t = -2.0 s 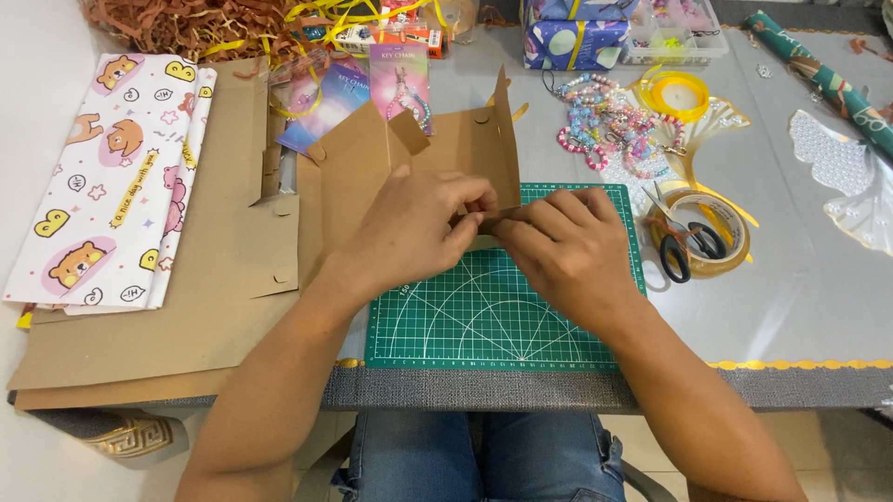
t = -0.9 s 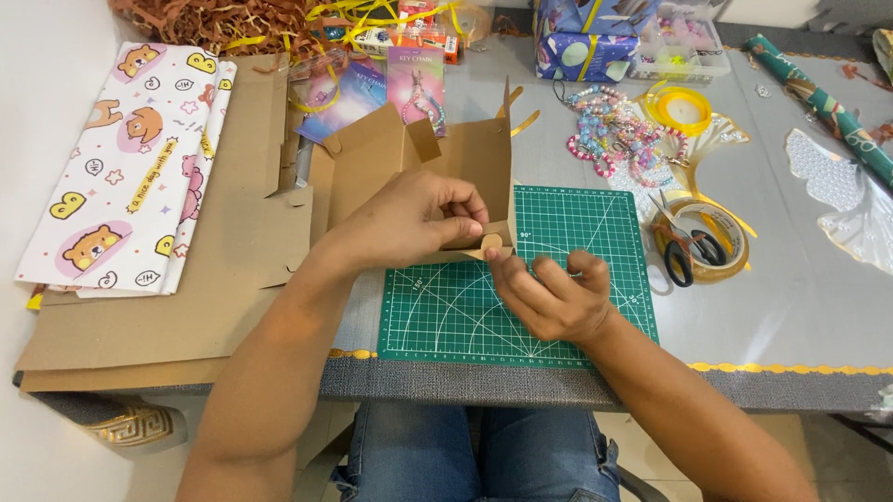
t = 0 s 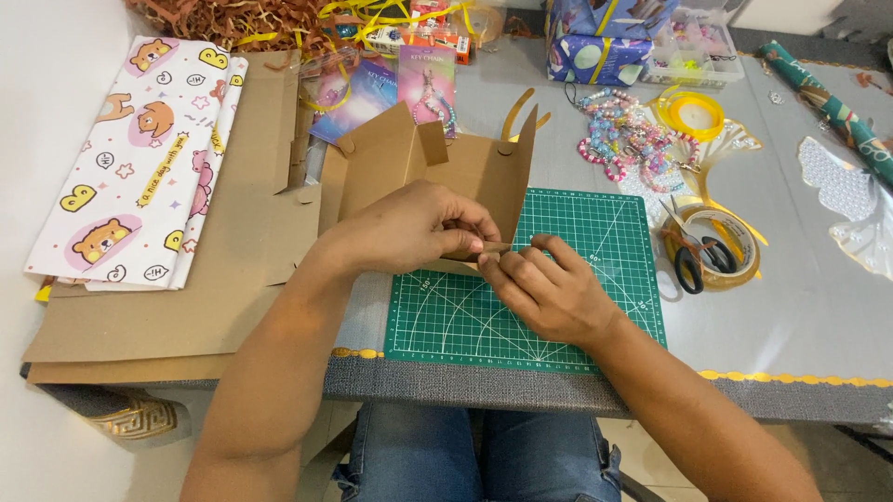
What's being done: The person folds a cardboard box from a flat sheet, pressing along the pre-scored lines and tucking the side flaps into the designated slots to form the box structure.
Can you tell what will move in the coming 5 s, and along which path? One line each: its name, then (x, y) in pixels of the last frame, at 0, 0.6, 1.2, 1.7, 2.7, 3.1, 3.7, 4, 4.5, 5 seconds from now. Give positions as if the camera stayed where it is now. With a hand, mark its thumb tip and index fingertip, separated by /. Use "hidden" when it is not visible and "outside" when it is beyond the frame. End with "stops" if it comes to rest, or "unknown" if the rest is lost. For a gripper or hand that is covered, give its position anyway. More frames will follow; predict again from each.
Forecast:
brown cardboard box: (444, 176) (445, 181) (437, 184) (437, 185) (473, 259) (469, 251) (470, 211) (474, 204) (481, 187) (481, 185)
left hand: (480, 247)/(499, 251) (474, 256)/(484, 261) (474, 247)/(475, 261) (469, 269)/(466, 269) (359, 269)/(384, 273) (368, 257)/(366, 241) (436, 332)/(457, 261) (430, 248)/(409, 246) (440, 226)/(430, 220) (442, 225)/(431, 224)
right hand: (496, 273)/(482, 264) (498, 280)/(498, 292) (494, 278)/(502, 292) (492, 263)/(512, 266) (538, 212)/(540, 167) (533, 219)/(520, 202) (529, 241)/(510, 211) (523, 235)/(531, 234) (500, 313)/(504, 264) (506, 295)/(508, 278)

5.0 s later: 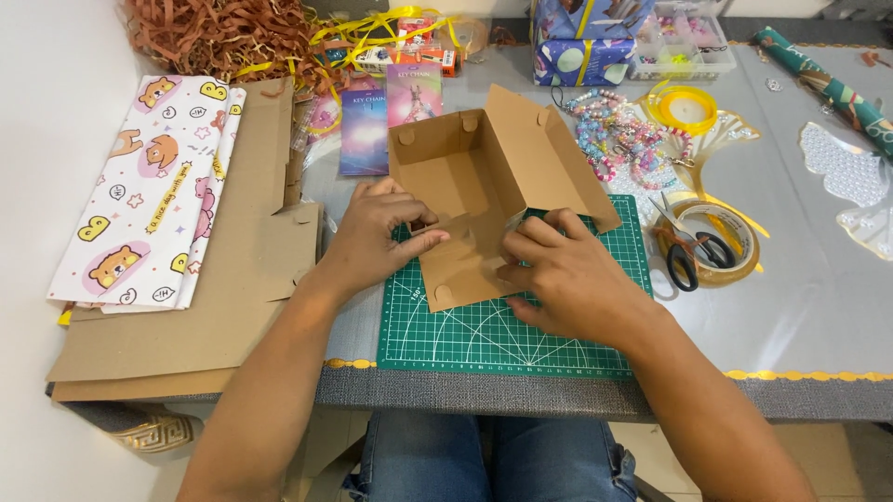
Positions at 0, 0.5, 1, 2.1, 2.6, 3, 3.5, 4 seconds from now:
brown cardboard box: (481, 192) (481, 191) (480, 188) (483, 185) (483, 179) (482, 176) (485, 167) (486, 177)
left hand: (445, 234)/(435, 233) (446, 235)/(436, 234) (447, 240)/(439, 232) (461, 257)/(459, 224) (476, 240)/(473, 246) (484, 237)/(497, 220) (472, 241)/(475, 230) (467, 249)/(474, 247)
right hand: (513, 299)/(515, 282) (509, 291)/(512, 284) (481, 297)/(472, 270) (518, 284)/(524, 263) (508, 282)/(513, 264) (501, 286)/(511, 263) (510, 244)/(514, 241) (515, 254)/(523, 224)

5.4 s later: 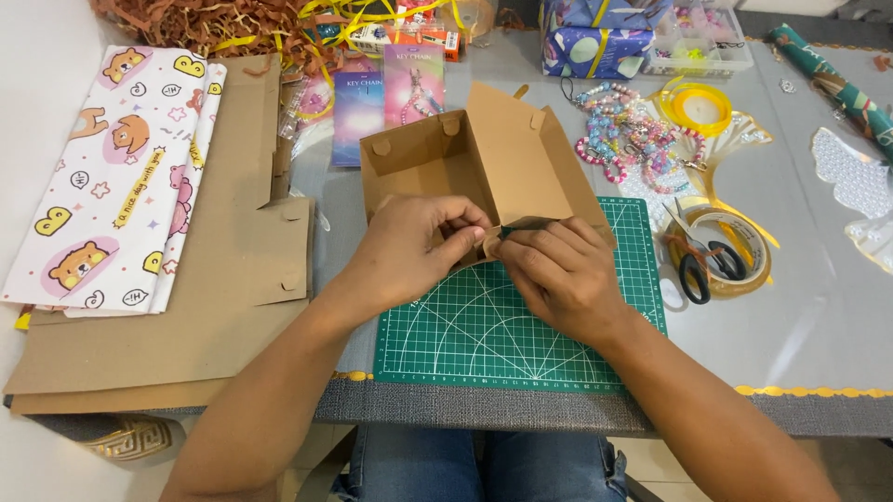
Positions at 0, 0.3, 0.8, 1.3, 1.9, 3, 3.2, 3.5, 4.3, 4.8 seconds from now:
brown cardboard box: (477, 174) (477, 174) (479, 174) (481, 174) (478, 172) (493, 170) (496, 165) (500, 167) (502, 172) (504, 173)
left hand: (480, 235)/(491, 238) (478, 236)/(487, 239) (476, 238)/(489, 244) (480, 236)/(491, 241) (485, 249)/(495, 247) (431, 255)/(432, 231) (451, 246)/(452, 239) (465, 255)/(469, 253) stops
right hand: (500, 250)/(493, 250) (502, 250)/(494, 251) (502, 250)/(494, 252) (500, 250)/(496, 256) (511, 241)/(503, 250) (538, 201)/(543, 205) (526, 221)/(518, 217) (489, 240)/(487, 243) (486, 249)/(502, 274) (489, 250)/(502, 274)

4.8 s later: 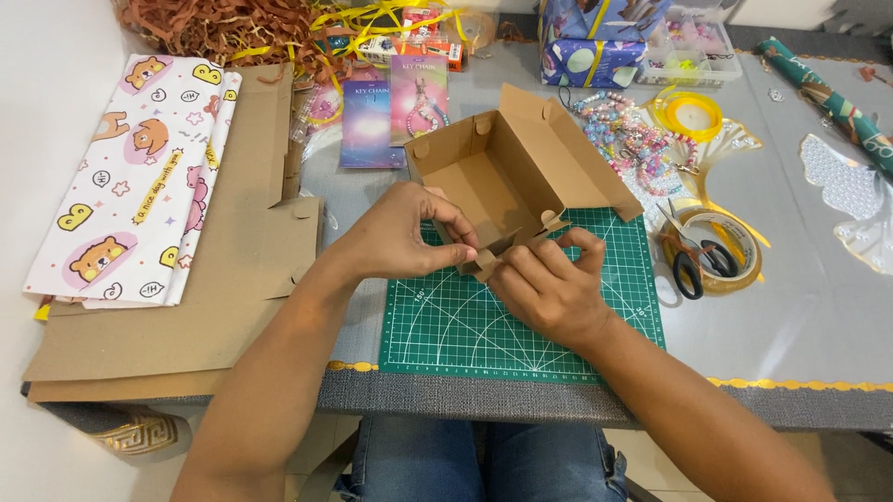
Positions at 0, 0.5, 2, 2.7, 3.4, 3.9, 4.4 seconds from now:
brown cardboard box: (505, 176) (512, 177) (450, 183) (497, 208) (504, 236) (495, 252) (493, 235)
left hand: (470, 258)/(474, 256) (469, 252)/(473, 253) (521, 262)/(490, 263) (408, 128)/(420, 128) (464, 174)/(453, 160) (424, 157)/(431, 152) (427, 141)/(441, 134)
right hand: (490, 249)/(503, 272) (488, 248)/(494, 267) (586, 161)/(563, 207) (569, 160)/(571, 131) (579, 164)/(567, 156) (561, 184)/(561, 184) (577, 125)/(572, 117)

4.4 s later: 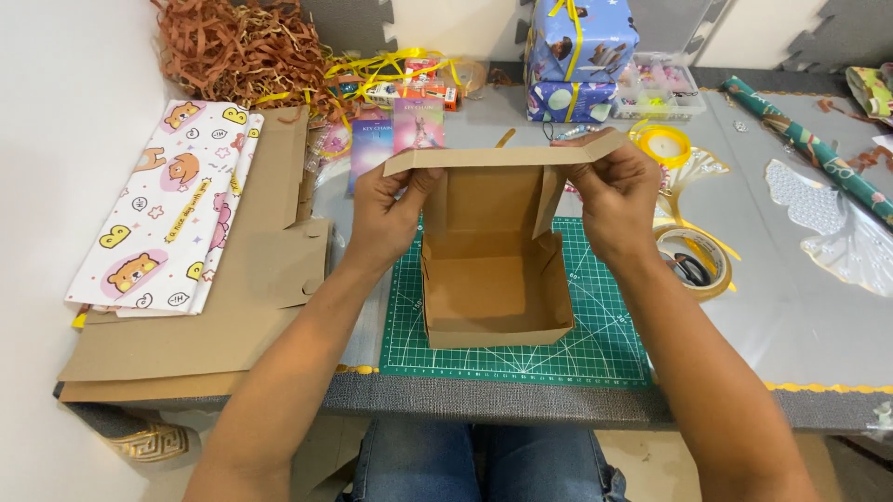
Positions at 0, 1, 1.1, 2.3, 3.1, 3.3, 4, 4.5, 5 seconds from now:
brown cardboard box: (494, 247) (490, 236) (489, 235) (498, 234) (458, 244) (464, 240) (500, 242) (503, 246) (523, 285)
left hand: (436, 165)/(448, 159) (408, 179)/(386, 141) (393, 178)/(381, 141) (396, 158)/(391, 152) (377, 155)/(374, 142) (395, 159)/(389, 160) (396, 162)/(383, 190) (419, 166)/(399, 122) (579, 181)/(608, 167)
right hand: (565, 151)/(561, 144) (542, 197)/(592, 139) (561, 190)/(591, 139) (576, 179)/(635, 163) (521, 221)/(563, 215) (534, 205)/(572, 196) (579, 186)/(612, 172) (577, 194)/(619, 174) (586, 201)/(618, 178)

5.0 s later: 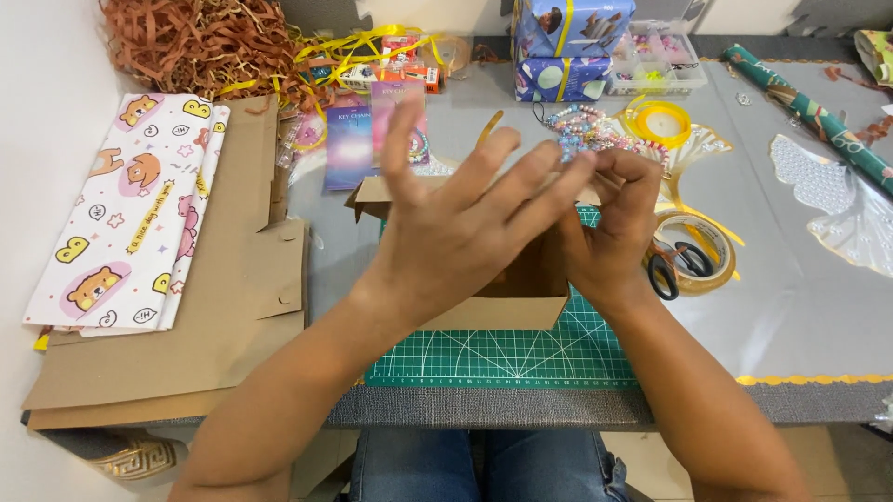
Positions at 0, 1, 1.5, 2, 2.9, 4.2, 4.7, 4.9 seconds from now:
brown cardboard box: (502, 279) (500, 260) (487, 263) (493, 262) (491, 263) (475, 237) (490, 230) (488, 235)
left hand: (552, 170)/(583, 153) (517, 191)/(503, 219) (524, 191)/(519, 190) (520, 192)/(513, 185) (515, 200)/(510, 190) (431, 243)/(444, 225) (419, 202)/(414, 154) (426, 207)/(407, 162)
right hand: (565, 187)/(598, 162) (542, 168)/(542, 160) (546, 172)/(542, 168) (533, 172)/(538, 167) (531, 177)/(536, 182) (567, 158)/(581, 137) (590, 135)/(592, 142) (552, 146)/(578, 128)

